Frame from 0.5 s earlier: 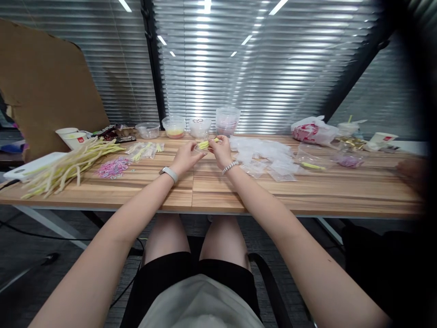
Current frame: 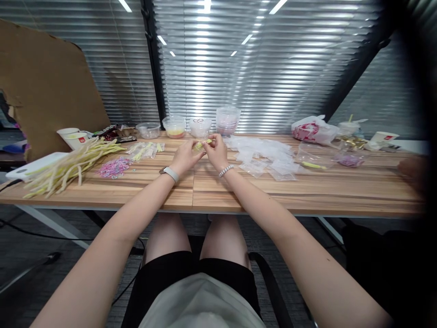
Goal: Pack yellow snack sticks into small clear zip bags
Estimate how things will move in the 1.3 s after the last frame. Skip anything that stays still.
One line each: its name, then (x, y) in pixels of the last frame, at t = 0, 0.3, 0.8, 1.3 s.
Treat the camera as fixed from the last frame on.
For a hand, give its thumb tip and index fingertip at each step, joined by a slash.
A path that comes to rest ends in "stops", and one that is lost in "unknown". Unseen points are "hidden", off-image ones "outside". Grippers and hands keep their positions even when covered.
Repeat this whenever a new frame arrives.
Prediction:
right hand: (202, 142)/(207, 139) (202, 143)/(200, 143) (201, 141)/(197, 147) (191, 155)/(193, 141)

